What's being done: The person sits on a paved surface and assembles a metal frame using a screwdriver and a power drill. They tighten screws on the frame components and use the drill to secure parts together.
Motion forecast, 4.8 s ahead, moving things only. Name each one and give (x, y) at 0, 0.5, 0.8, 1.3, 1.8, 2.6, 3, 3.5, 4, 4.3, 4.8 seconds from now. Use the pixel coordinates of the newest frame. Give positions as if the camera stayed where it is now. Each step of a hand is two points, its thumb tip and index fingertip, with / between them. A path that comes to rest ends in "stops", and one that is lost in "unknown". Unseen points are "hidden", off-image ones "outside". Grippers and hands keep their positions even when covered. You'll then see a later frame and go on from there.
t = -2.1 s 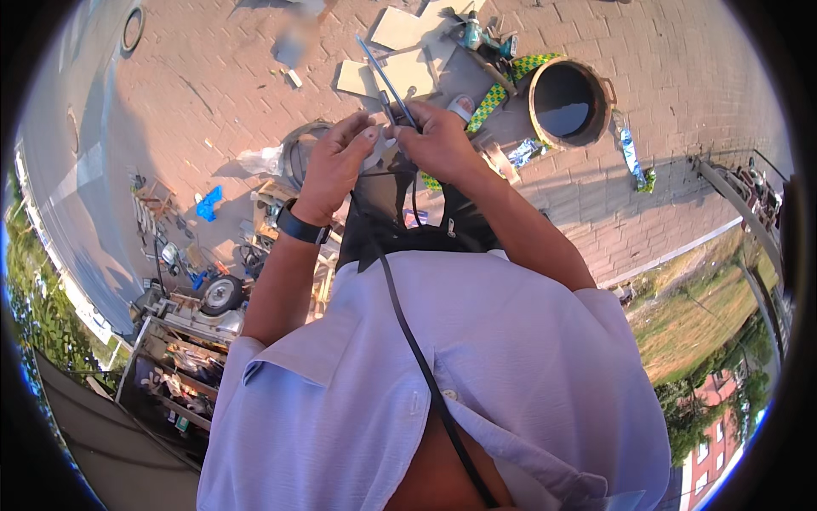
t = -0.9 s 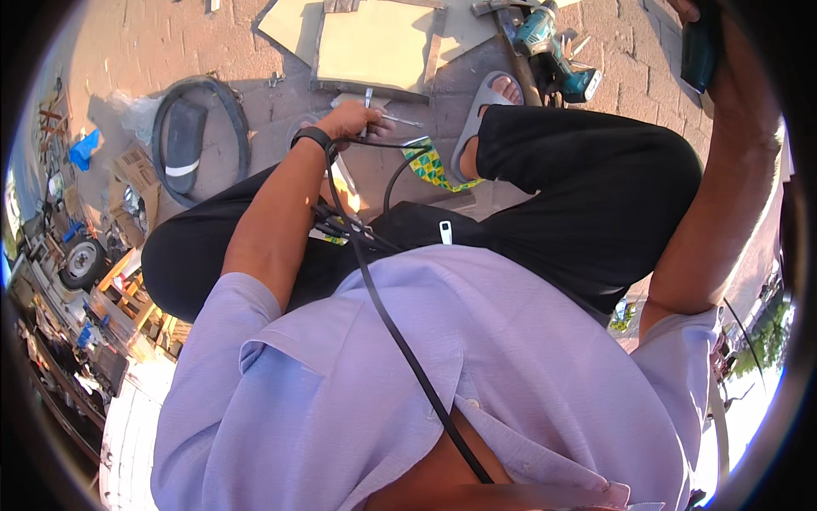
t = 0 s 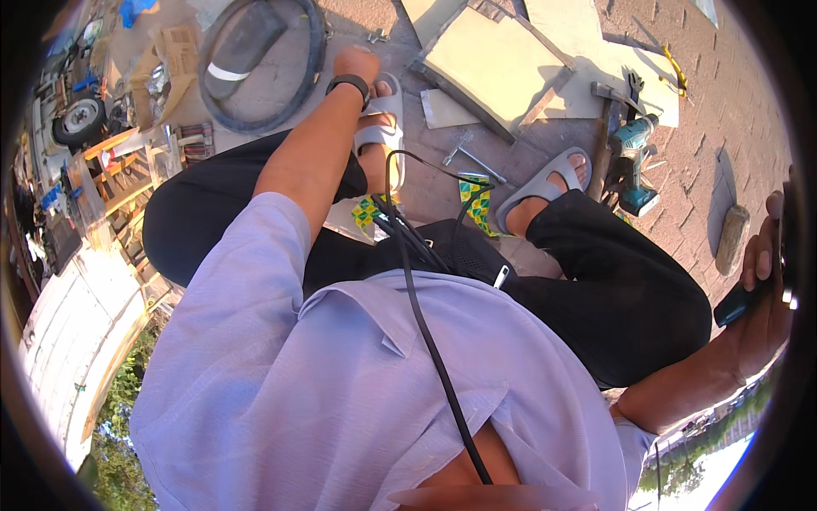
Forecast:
screwdriver with dark green handle: (753, 291) (747, 275) (755, 229) (594, 132) (543, 130) (529, 165) (547, 135) (554, 111) (547, 111) stops
metal frame with beige board panel: (492, 68) (492, 68) (492, 68) (492, 68) (496, 64) (506, 120) (494, 122) (495, 121) (489, 120) stops
left hand: (372, 53)/(369, 56) (377, 51)/(371, 51) (401, 26)/(403, 29) (451, 58)/(446, 59) (452, 91)/(448, 91) (484, 93)/(482, 91) (514, 70)/(514, 69) (525, 50)/(524, 45) stops

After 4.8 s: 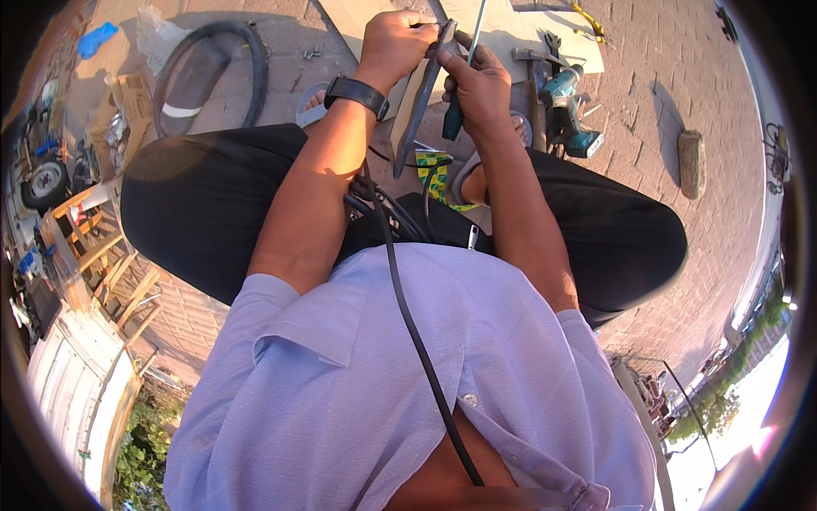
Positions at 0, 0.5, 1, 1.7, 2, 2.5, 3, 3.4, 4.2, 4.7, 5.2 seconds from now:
screwdriver with dark green handle: (466, 73) (462, 71) (443, 59) (479, 83) (524, 106) (481, 122) (494, 118) (496, 113) (505, 114) stops
metal frame with beige board panel: (417, 98) (413, 98) (398, 105) (387, 102) (390, 87) (391, 74) (402, 80) (402, 81) (407, 82) (409, 85) (412, 88)
left hand: (436, 30)/(434, 27) (430, 28)/(430, 26) (428, 39)/(422, 30) (412, 32)/(403, 22) (420, 25)/(411, 14) (407, 16)/(399, 3) (427, 20)/(421, 3) (426, 24)/(420, 7) (439, 30)/(432, 13) (440, 32)/(437, 16) (443, 33)/(440, 19)
right hand: (442, 55)/(453, 37) (435, 55)/(448, 36) (422, 57)/(430, 31) (462, 66)/(464, 68) (504, 110)/(503, 99) (477, 153)/(480, 125) (497, 146)/(497, 115) (500, 139)/(499, 108) (507, 139)/(507, 115) (512, 139)/(507, 116) (512, 138)/(522, 127)

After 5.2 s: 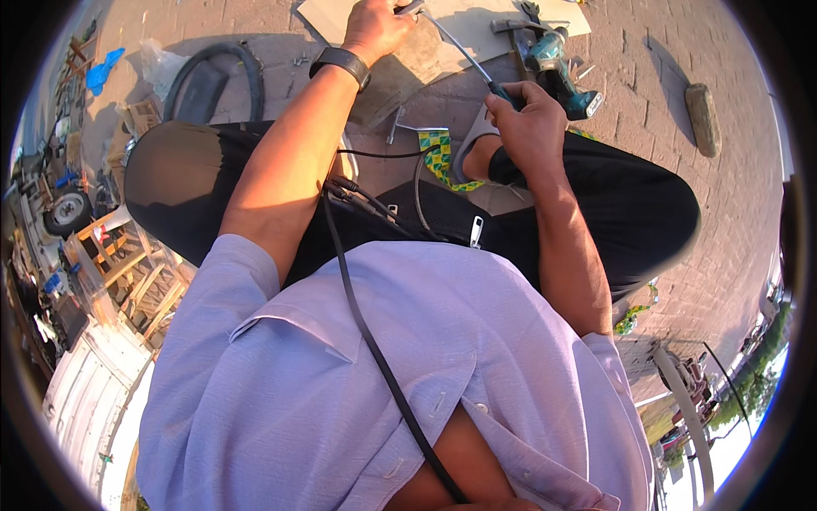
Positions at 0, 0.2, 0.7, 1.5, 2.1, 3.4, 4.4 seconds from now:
screwdriver with dark green handle: (488, 80) (484, 85) (490, 90) (494, 94) (488, 98) (499, 102) (535, 140)
metal frame with beige board panel: (393, 74) (392, 76) (397, 80) (403, 83) (405, 80) (414, 93) (394, 93)
left hand: (410, 15)/(405, 4) (411, 17)/(404, 6) (413, 22)/(409, 11) (425, 25)/(419, 12) (422, 24)/(417, 14) (431, 33)/(427, 23) (457, 55)/(451, 39)
right hand: (494, 101)/(503, 89) (496, 91)/(491, 95) (493, 102)/(498, 105) (501, 106)/(505, 109) (499, 105)/(492, 111) (511, 111)/(501, 119) (540, 160)/(540, 153)

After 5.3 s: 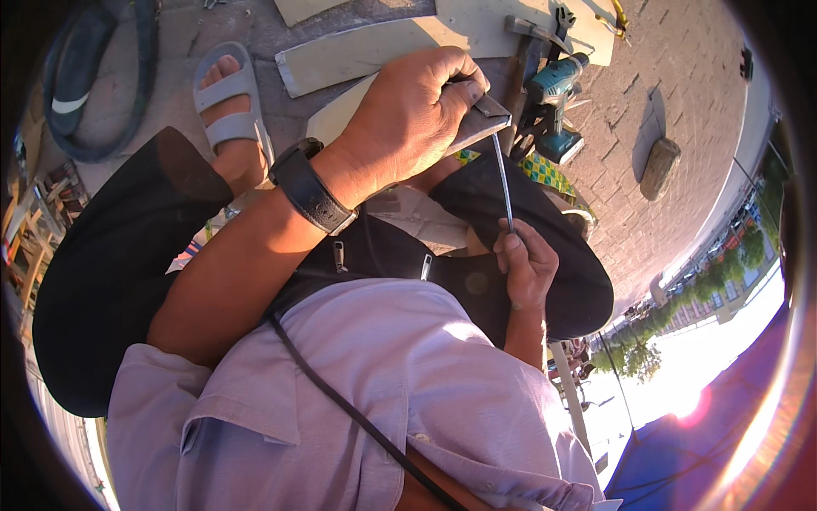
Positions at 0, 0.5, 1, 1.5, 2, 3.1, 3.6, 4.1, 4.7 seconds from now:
screwdriver with dark green handle: (509, 215) (510, 215) (517, 212) (509, 214) (496, 211) (500, 201) (508, 210) stops
metal frame with beige board panel: (389, 141) (416, 149) (382, 148) (384, 147) (364, 169) (380, 148) (400, 123) (391, 104) (385, 111)
left hand: (477, 87)/(473, 87) (460, 69)/(466, 67) (465, 111)/(480, 96) (458, 119)/(481, 94) (432, 131)/(432, 96) (439, 112)/(427, 100) (448, 137)/(457, 113) (457, 144)/(464, 110) (454, 137)/(464, 107)

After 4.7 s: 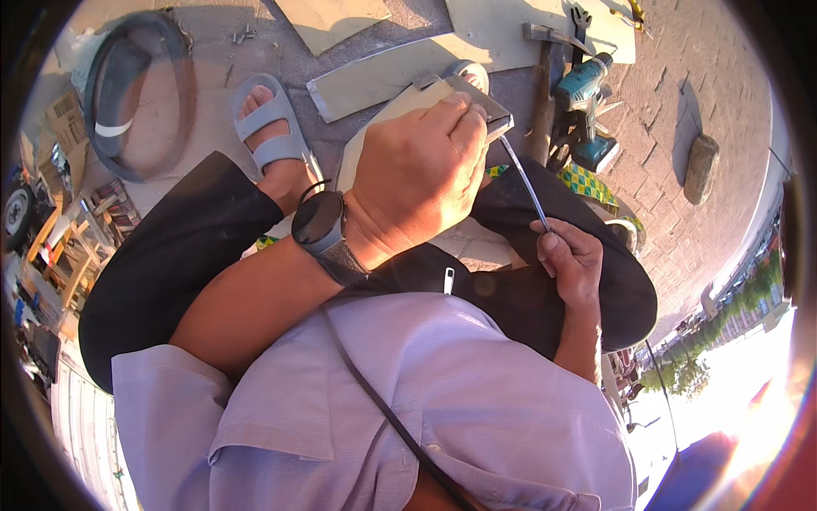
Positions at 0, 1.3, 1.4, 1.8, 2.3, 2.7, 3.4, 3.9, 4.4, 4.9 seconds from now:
screwdriver with dark green handle: (543, 217) (529, 200) (530, 202) (534, 190) (538, 188) (540, 191) (532, 186) stops
metal frame with beige board panel: (402, 128) (391, 151) (389, 152) (398, 150) (408, 144) (409, 149) (400, 150) stops
left hand: (473, 148)/(478, 117) (469, 114)/(451, 80) (469, 113)/(451, 77) (482, 92)/(458, 77) (432, 53)/(450, 44) (429, 46)/(444, 40) (454, 37)/(438, 44) (444, 41)/(449, 33) (449, 45)/(443, 41) (449, 44)/(444, 43)
right hand: (547, 234)/(536, 225) (530, 220)/(522, 210) (531, 220)/(523, 211) (536, 211)/(527, 200) (539, 210)/(530, 196) (542, 211)/(530, 196) (533, 208)/(524, 191) stops

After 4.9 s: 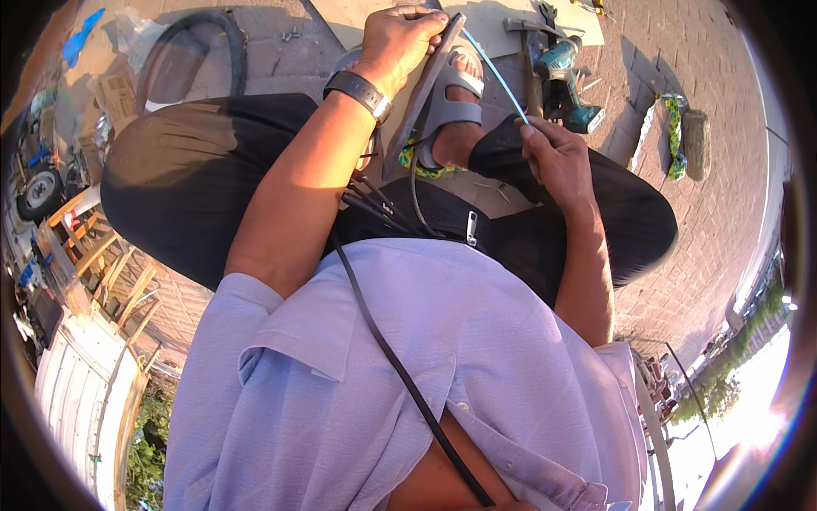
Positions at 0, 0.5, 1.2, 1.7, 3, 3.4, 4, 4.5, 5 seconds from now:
screwdriver with dark green handle: (522, 116) (520, 114) (514, 114) (522, 116) (513, 94) (513, 96) (520, 92) stops
metal frame with beige board panel: (415, 97) (412, 93) (410, 78) (426, 67) (421, 56) stops
left hand: (440, 18)/(438, 21) (457, 45)/(436, 14) (443, 25)/(444, 5) (463, 23)/(462, 4) (458, 6)/outside stops
right hand: (526, 130)/(517, 126) (524, 128)/(518, 125) (517, 136)/(520, 118) (525, 142)/(532, 118) (516, 110)/(515, 112) (521, 101)/(512, 110) (524, 105)/(528, 106) (519, 101)/(531, 102) (518, 104)/(532, 96)

